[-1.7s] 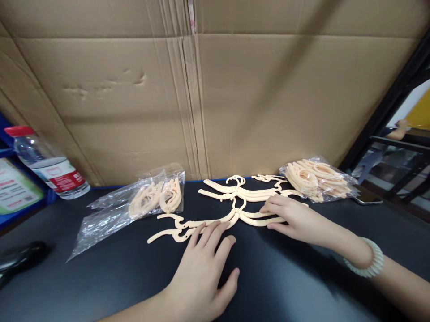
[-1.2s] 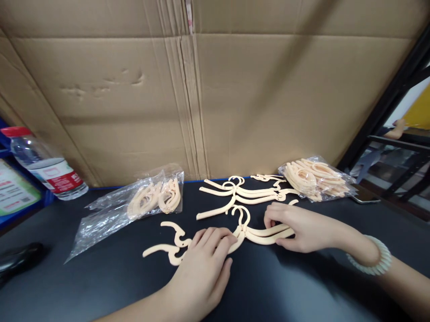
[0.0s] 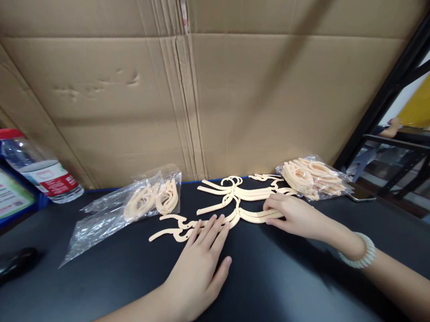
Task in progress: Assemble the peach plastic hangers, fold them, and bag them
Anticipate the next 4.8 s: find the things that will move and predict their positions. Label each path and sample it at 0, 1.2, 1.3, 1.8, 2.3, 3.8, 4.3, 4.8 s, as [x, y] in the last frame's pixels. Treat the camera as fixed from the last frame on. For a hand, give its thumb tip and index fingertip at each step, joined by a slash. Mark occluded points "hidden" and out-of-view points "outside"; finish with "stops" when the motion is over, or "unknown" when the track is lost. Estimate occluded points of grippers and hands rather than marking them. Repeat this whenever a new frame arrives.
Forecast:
peach plastic hanger: [233, 196] [233, 196] [233, 196] [233, 196] [233, 196] [232, 196] [236, 182] [277, 162]
peach hanger end piece: [265, 177] [265, 177] [265, 177] [265, 177] [263, 177] [220, 229] [210, 221] [191, 230]
left hand: [226, 256]/[233, 225] [224, 270]/[249, 258] [223, 270]/[249, 258] [223, 273]/[249, 261] [224, 273]/[248, 262] [224, 236]/[221, 243] [221, 228]/[215, 234] [223, 231]/[223, 230]
right hand: [269, 218]/[269, 217] [283, 184]/[281, 188] [285, 182]/[282, 186] [284, 175]/[278, 178] [266, 175]/[265, 179] [255, 195]/[251, 194] [255, 191]/[256, 193] [276, 181]/[275, 185]

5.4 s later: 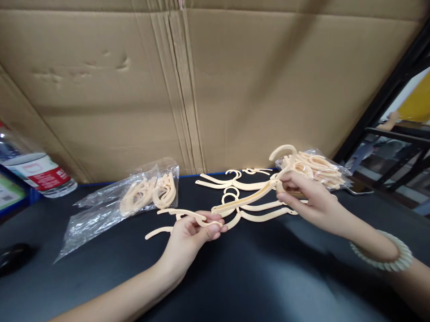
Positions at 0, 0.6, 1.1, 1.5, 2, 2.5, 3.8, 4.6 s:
peach plastic hanger: [274, 182] [280, 188] [282, 204] [281, 210] [278, 210] [276, 211] [234, 230] [242, 206]
peach hanger end piece: [196, 217] [198, 213] [203, 213] [203, 213] [201, 212] [196, 215] [152, 275] [175, 230]
left hand: [222, 223]/[220, 220] [218, 220]/[214, 221] [218, 223]/[214, 225] [218, 223]/[214, 226] [217, 221]/[210, 225] [219, 222]/[207, 226] [234, 287]/[249, 273] [232, 274]/[241, 250]
right hand: [278, 193]/[277, 192] [279, 193]/[279, 200] [277, 209]/[283, 219] [276, 213]/[275, 215] [275, 214]/[274, 217] [272, 216]/[276, 225] [256, 240]/[260, 237] [262, 212]/[257, 208]

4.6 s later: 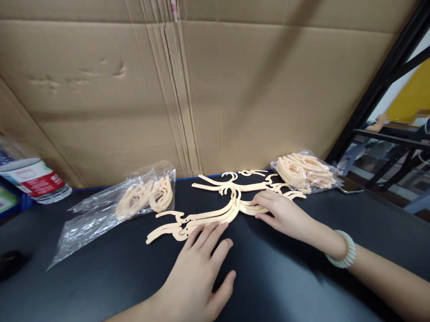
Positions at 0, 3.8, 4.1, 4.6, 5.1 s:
peach hanger end piece: [172, 232] [155, 256] stops
peach hanger end piece: [253, 173] [253, 173] [252, 174] [247, 161] [211, 226]
left hand: [228, 274]/[237, 250] [230, 287]/[236, 270] [228, 284]/[236, 265] [225, 285]/[238, 271] [214, 248]/[221, 248]
right hand: [258, 213]/[252, 209] [280, 140]/[273, 133] [250, 178]/[250, 174] [243, 164]/[245, 166] [218, 257]/[225, 251]

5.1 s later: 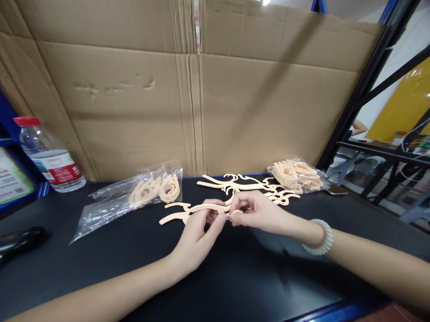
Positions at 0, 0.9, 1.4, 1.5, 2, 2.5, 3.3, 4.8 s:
peach plastic hanger: [230, 184] [235, 167] [263, 171] [263, 182] [270, 194] [271, 199] [269, 202] [264, 203]
peach hanger end piece: [218, 208] [211, 206] [208, 213] [200, 219] [199, 212] [197, 211] stops
left hand: [225, 214]/[229, 218] [225, 211]/[217, 213] [228, 224]/[220, 222] [222, 224]/[216, 224] [218, 215]/[214, 220] [215, 216]/[212, 221] [215, 218]/[210, 222] [217, 218]/[211, 224]
right hand: [228, 220]/[233, 218] [241, 177]/[244, 177] [274, 182]/[269, 174] [272, 194]/[264, 187] [272, 197]/[270, 199] [272, 203]/[267, 201] [271, 205]/[265, 204] [267, 209]/[267, 213]

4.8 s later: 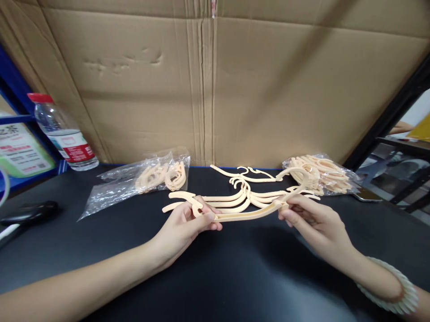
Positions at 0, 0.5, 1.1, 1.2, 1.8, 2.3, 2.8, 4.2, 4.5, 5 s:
peach plastic hanger: [279, 203] [287, 185] [244, 217] [245, 217] [254, 203] stops
peach hanger end piece: [195, 205] [190, 194] [172, 224] [171, 224] [188, 213] [196, 209] [197, 207] [181, 209] stops
left hand: [221, 215]/[213, 222] [227, 229]/[214, 242] [233, 295]/[250, 274] [233, 294]/[250, 270] [229, 273]/[243, 242] [230, 271]/[244, 236] [230, 269]/[244, 235] [227, 274]/[246, 242] stops
right hand: [283, 210]/[282, 215] [290, 193]/[288, 187] [268, 222]/[265, 222] [266, 226]/[269, 228] [271, 210]/[265, 196] [273, 213]/[265, 191] [272, 212]/[268, 191] [287, 174]/[275, 172] [272, 171]/[271, 173] [262, 166]/[263, 164]

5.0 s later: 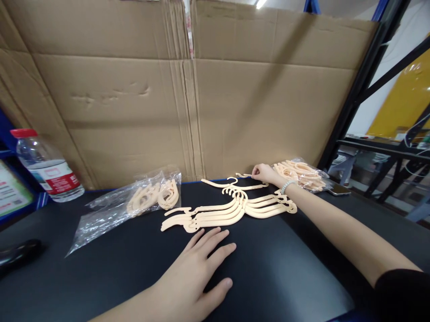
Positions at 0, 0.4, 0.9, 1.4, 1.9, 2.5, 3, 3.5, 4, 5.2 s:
peach plastic hanger: [232, 185] [232, 185] [232, 185] [231, 185] [240, 174] [267, 191] [268, 199] [265, 201] [261, 205] [253, 209]
peach hanger end piece: [247, 175] [238, 175] [215, 227] [201, 233] [191, 231] [192, 216] [194, 218] [194, 219] [194, 218] [187, 223]
left hand: [225, 282]/[239, 248] [223, 244]/[232, 235] [221, 237]/[219, 234] [217, 233]/[209, 239] [217, 238]/[212, 240] [206, 217]/[202, 220] [209, 222]/[205, 226] [208, 224]/[205, 226] [210, 226]/[205, 230] [206, 240]/[197, 235]
right hand: [249, 176]/[250, 173] [246, 168]/[242, 170] [222, 198]/[213, 200] [239, 187]/[241, 191] [258, 184]/[257, 185] [270, 197]/[271, 203] [269, 203]/[266, 208] [269, 204]/[267, 209] [268, 206]/[264, 209] [264, 213]/[259, 214]

